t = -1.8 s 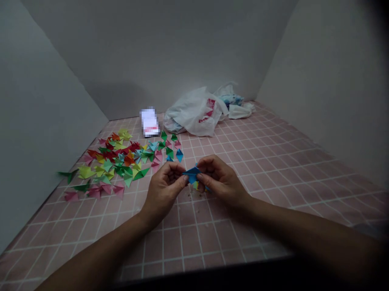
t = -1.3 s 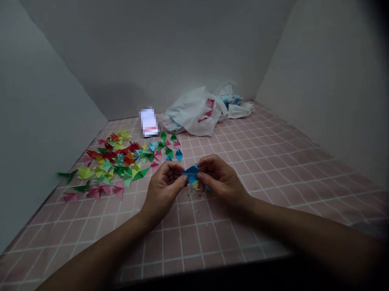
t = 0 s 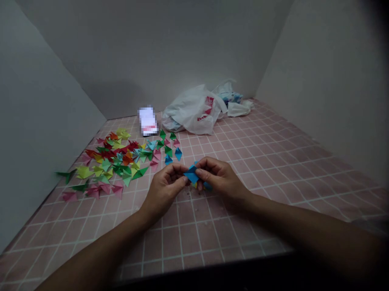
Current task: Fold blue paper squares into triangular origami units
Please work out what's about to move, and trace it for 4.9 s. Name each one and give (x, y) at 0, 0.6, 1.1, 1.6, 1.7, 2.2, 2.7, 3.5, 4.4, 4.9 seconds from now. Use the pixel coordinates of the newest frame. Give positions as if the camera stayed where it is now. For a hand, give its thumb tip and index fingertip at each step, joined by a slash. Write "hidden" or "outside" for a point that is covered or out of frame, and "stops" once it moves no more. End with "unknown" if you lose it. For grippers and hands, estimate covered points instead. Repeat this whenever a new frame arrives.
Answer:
left hand: (191, 177)/(189, 173) (191, 176)/(191, 171) (192, 178)/(190, 172) (191, 177)/(186, 173) (190, 176)/(184, 170) (189, 175)/(185, 171) (188, 175)/(184, 171) (188, 176)/(188, 175) (193, 177)/(189, 175) (190, 178)/(188, 181)
right hand: (193, 171)/(196, 174) (194, 168)/(196, 173) (193, 168)/(197, 174) (189, 179)/(193, 174) (190, 177)/(194, 174) (192, 176)/(198, 176) (197, 178)/(199, 181) (198, 178)/(199, 184) (192, 174)/(196, 177) (194, 174)/(197, 177)

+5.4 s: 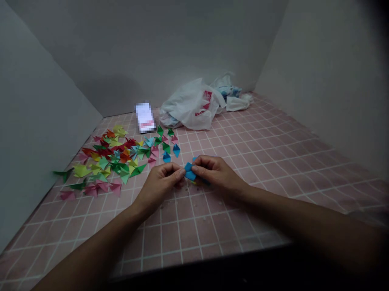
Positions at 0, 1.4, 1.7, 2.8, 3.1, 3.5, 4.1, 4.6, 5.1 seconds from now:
right hand: (189, 167)/(195, 174) (191, 173)/(194, 177) (190, 173)/(193, 176) (188, 176)/(190, 181) (186, 174)/(188, 178) (183, 184)/(188, 178) (187, 175)/(196, 183) (184, 178)/(194, 187) (188, 169)/(196, 183)

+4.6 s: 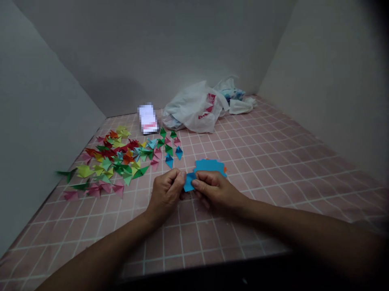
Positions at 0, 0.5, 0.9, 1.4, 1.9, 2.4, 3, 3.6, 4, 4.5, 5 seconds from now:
left hand: (187, 172)/(184, 190) (193, 175)/(187, 185) (194, 176)/(189, 183) (195, 178)/(189, 185) (192, 177)/(189, 184) (188, 175)/(189, 187) (188, 173)/(188, 186) (191, 174)/(188, 184) (191, 175)/(188, 186) (190, 173)/(187, 183) (193, 177)/(187, 187)
right hand: (188, 182)/(198, 191) (191, 173)/(200, 187) (193, 175)/(199, 180) (195, 177)/(196, 174) (195, 177)/(195, 176) (196, 179)/(194, 181) (196, 181)/(196, 184) (193, 177)/(195, 176) (190, 179)/(197, 185) (191, 179)/(198, 187) (189, 185)/(196, 192)

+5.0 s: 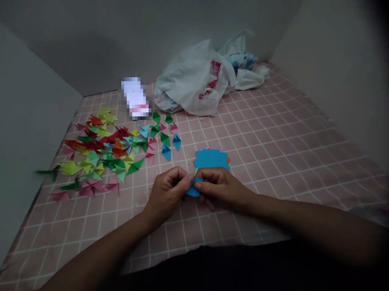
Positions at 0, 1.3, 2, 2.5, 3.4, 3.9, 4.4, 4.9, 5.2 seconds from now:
folded blue origami paper: (194, 188) (194, 177) (195, 179) (195, 181) (196, 181) (192, 178) stops
left hand: (194, 177)/(188, 187) (192, 176)/(185, 170) (194, 178)/(189, 174) (194, 180)/(189, 178) (195, 177)/(191, 174) (192, 177)/(186, 172) (197, 182)/(189, 173) (193, 179)/(188, 180) (193, 179)/(188, 181)
right hand: (190, 186)/(198, 191) (194, 176)/(200, 179) (196, 176)/(201, 180) (196, 177)/(200, 183) (195, 175)/(203, 183) stops

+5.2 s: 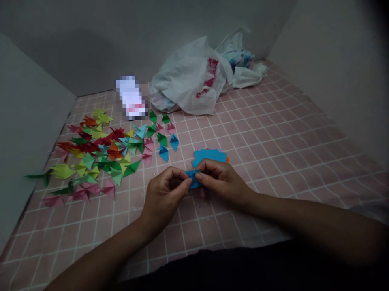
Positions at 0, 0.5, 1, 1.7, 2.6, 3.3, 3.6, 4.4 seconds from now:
left hand: (191, 180)/(187, 182) (192, 179)/(186, 172) (191, 178)/(187, 168) (191, 172)/(189, 180) (193, 176)/(190, 183) (194, 177)/(190, 185) (193, 178)/(187, 186) (189, 171)/(185, 178)
right hand: (192, 176)/(200, 182) (192, 177)/(194, 173) (194, 176)/(194, 178) (195, 174)/(199, 177) (195, 174)/(198, 174) (191, 178)/(198, 179) (192, 178)/(196, 177) (192, 179)/(195, 181)

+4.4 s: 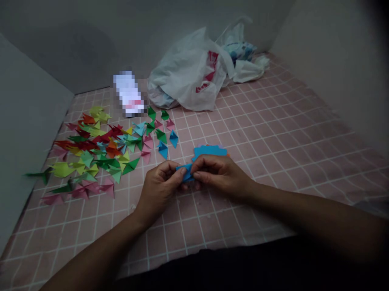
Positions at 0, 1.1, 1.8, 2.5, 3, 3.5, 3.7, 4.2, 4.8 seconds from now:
folded blue origami paper: (186, 172) (190, 173) (193, 177) (195, 170) (192, 171) (193, 174) (191, 174) (192, 168) (192, 167)
left hand: (189, 168)/(185, 175) (196, 176)/(187, 171) (195, 179)/(186, 170) (192, 175)/(190, 182) (188, 173)/(187, 178) (187, 172)/(186, 168) (187, 173)/(183, 165) (191, 177)/(190, 172) (190, 176)/(187, 177)
right hand: (192, 176)/(194, 177) (194, 172)/(199, 173) (190, 174)/(198, 179) (193, 171)/(198, 175) (194, 173)/(197, 176) (200, 178)/(192, 186) (196, 181)/(187, 190) (196, 173)/(198, 176) (195, 173)/(200, 180)

